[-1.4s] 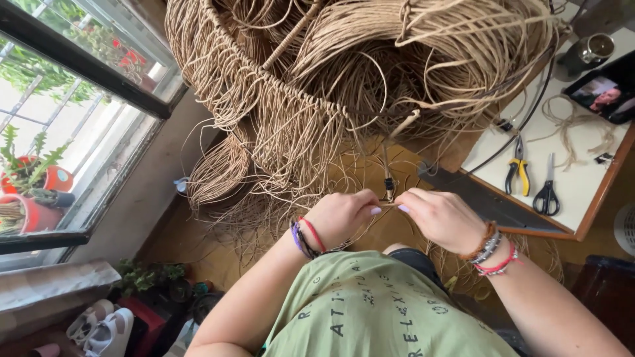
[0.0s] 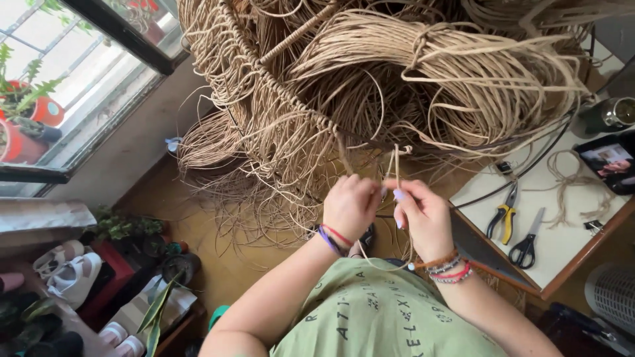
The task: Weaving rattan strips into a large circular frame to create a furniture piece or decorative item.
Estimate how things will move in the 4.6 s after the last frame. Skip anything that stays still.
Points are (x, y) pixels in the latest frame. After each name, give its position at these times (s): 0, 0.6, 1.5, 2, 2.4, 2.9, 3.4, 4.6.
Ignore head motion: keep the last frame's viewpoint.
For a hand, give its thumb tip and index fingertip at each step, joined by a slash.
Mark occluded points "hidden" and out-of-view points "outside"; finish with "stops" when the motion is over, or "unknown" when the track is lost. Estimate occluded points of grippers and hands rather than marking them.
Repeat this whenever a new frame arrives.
thin tan rattan strand: (383, 186) (406, 163) (391, 195) (388, 198) (388, 200) (377, 200) stops
left hand: (382, 192)/(377, 191) (398, 149)/(394, 142) (388, 192)/(389, 187) (379, 211)/(372, 208) (372, 214)/(372, 214) (375, 215)/(364, 216) (392, 216)/(399, 198) (366, 223)/(361, 227)
right hand: (401, 191)/(390, 183) (415, 179)/(420, 162) (400, 197)/(399, 190) (400, 192)/(397, 194) (396, 190)/(393, 195) (387, 192)/(386, 192) stops

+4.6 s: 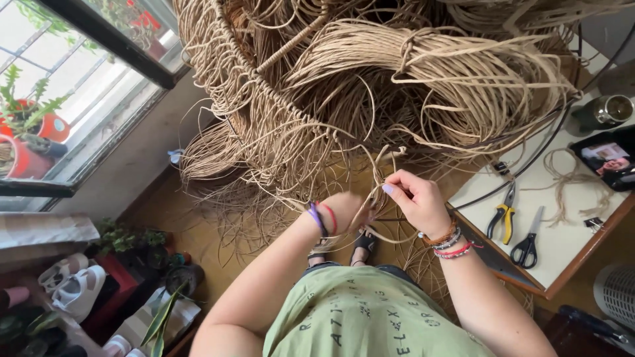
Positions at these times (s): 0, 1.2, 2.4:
thin tan rattan strand: (375, 194) (365, 191) (365, 185)
left hand: (364, 220)/(359, 224) (380, 196)/(372, 208) (368, 206)/(354, 186)

